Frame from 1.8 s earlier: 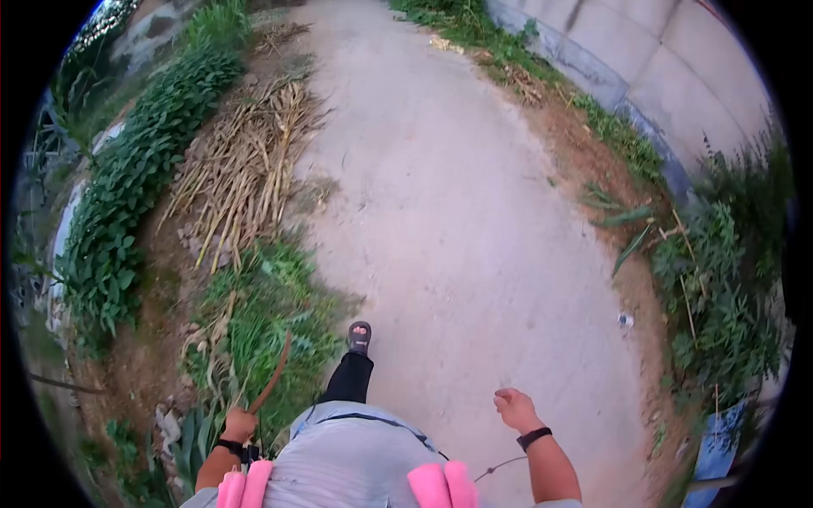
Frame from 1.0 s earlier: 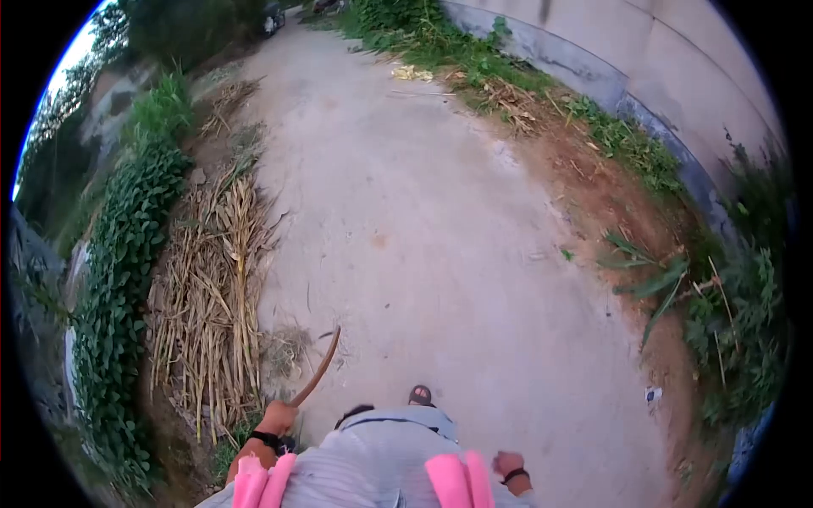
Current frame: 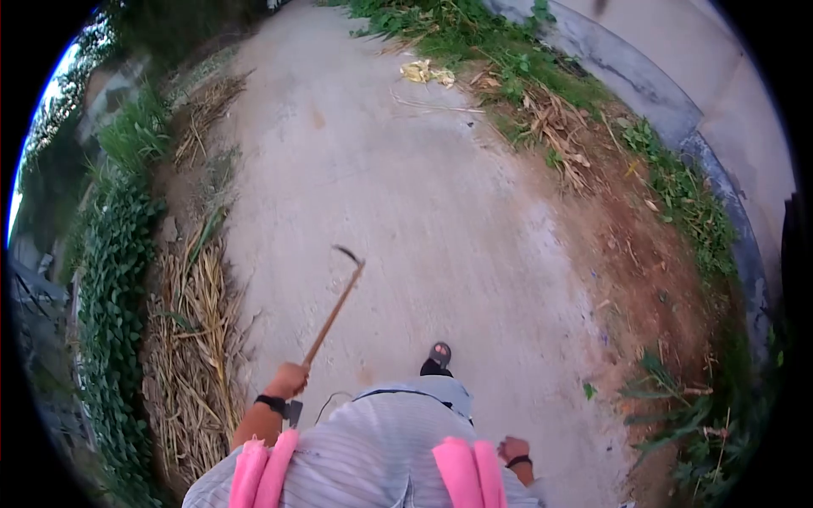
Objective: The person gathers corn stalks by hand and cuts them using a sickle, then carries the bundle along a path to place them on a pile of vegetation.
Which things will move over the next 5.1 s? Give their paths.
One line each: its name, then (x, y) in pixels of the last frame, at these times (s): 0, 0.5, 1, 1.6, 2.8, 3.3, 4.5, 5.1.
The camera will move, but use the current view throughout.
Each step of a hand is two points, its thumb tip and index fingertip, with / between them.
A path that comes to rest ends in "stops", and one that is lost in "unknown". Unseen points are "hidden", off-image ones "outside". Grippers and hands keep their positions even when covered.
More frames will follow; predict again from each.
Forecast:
long wooden-handled sickle: (335, 311) (345, 247) (374, 98) (381, 69) (455, 18) (464, 18) (467, 28) (467, 30)
bunch of leafy green corn stalks: hidden hidden hidden (433, 15) (433, 15) (433, 15) (465, 21) (464, 18)
left hand: (306, 368)/(305, 379) (324, 285)/(324, 288) (359, 118)/(354, 126) (370, 76)/(365, 80) outside/(393, 1) outside (464, 1)/(463, 2) (463, 3)/(462, 4)
right hand: (499, 448)/(502, 447) (523, 236)/(520, 237) (502, 170)/(503, 171) (474, 56)/(475, 60) (449, 21)/(449, 20) (456, 20)/(454, 19) (458, 25)/(456, 27) (458, 29)/(455, 30)

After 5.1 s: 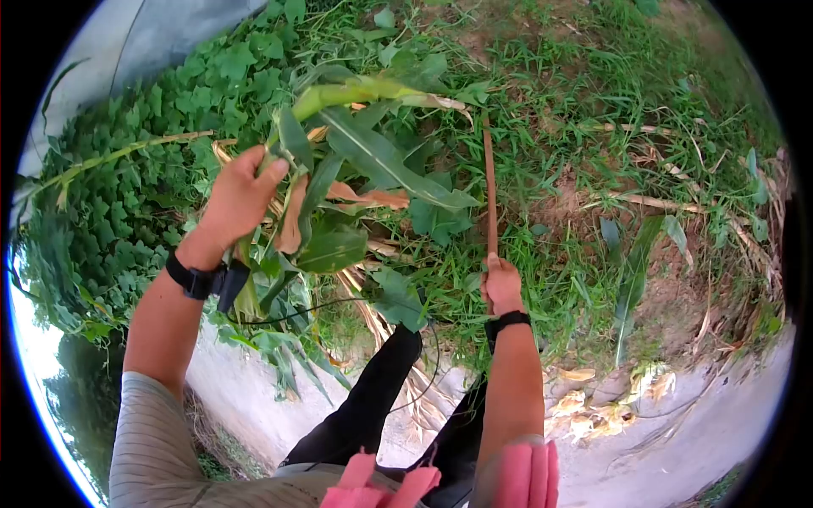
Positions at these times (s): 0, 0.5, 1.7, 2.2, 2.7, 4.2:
long wooden-handled sickle: (492, 193) (563, 305) (528, 259) (538, 292) (469, 104) (659, 344)
bunch of leafy green corn stalks: (299, 121) (357, 274) (333, 179) (336, 186) (328, 177) (278, 363)
left hand: (284, 161)/(278, 167) (291, 316)/(292, 301) (268, 178)/(271, 169) (279, 181)/(286, 169) (264, 169)/(275, 155) (220, 486)/(213, 455)
right hand: (493, 253)/(485, 263) (546, 409)/(534, 414) (578, 377)/(552, 396) (482, 427)/(476, 429) (479, 195)/(470, 212) (606, 481)/(589, 485)

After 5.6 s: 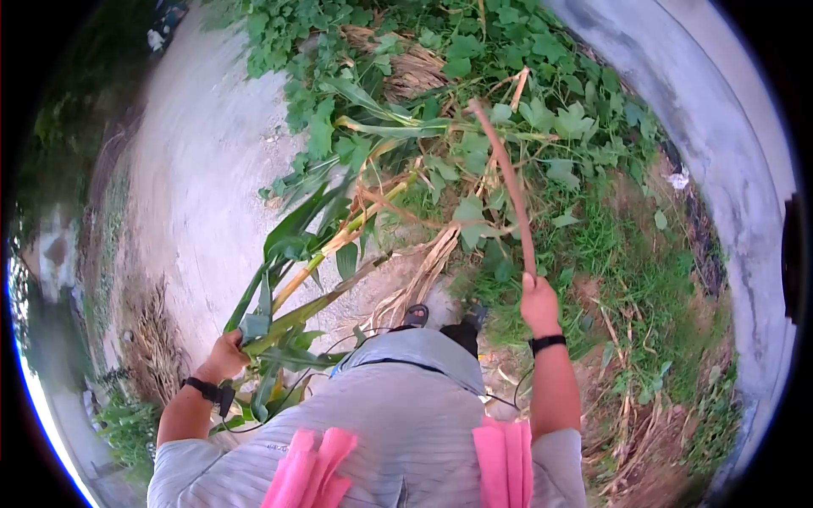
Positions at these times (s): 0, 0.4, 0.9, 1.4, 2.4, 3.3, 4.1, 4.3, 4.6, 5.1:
long wooden-handled sickle: (514, 193) (504, 162) (642, 353) (629, 398) (521, 243) (634, 474) (633, 288) (637, 273) (633, 270) (624, 227)
bunch of leafy green corn stalks: (299, 292) (339, 310) (393, 329) (402, 330) (239, 288) (229, 234) (422, 234) (465, 206) (529, 166) (514, 158)
left hand: (249, 356)/(250, 344) (288, 395)/(288, 380) (321, 362)/(347, 336) (323, 348)/(353, 326) (193, 363)/(191, 330) (214, 294)/(213, 268) (369, 281)/(381, 256) (424, 231)/(442, 211) (492, 173)/(505, 163) (483, 155)/(487, 152)
right hand: (527, 276)/(532, 286) (536, 212)/(544, 220) (616, 428)/(620, 436) (575, 442)/(558, 444) (558, 347)/(562, 353) (575, 502)/(567, 506) (612, 363)/(600, 374) (615, 350)/(604, 359) (605, 341)/(593, 347) (602, 272)/(589, 280)

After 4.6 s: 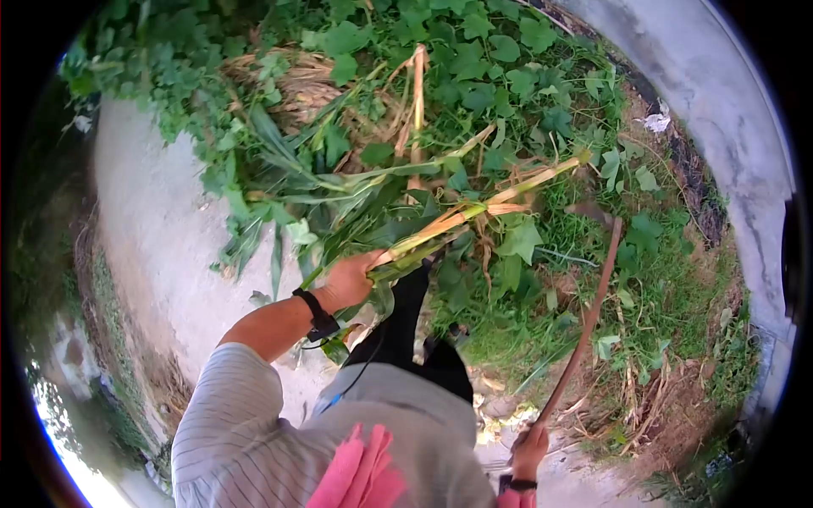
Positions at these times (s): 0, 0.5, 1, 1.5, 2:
long wooden-handled sickle: (589, 324) (582, 256) (594, 263) (561, 253) (527, 226)
bunch of leafy green corn stalks: (419, 241) (424, 189) (416, 131) (451, 142) (460, 149)
left hand: (368, 276)/(384, 251) (382, 204)/(386, 197) (373, 164)/(388, 150) (428, 171)/(423, 163) (445, 171)/(449, 163)
right hand: (541, 423)/(527, 428) (538, 350)/(522, 359) (530, 377)/(518, 381) (521, 330)/(509, 336) (500, 281)/(488, 287)

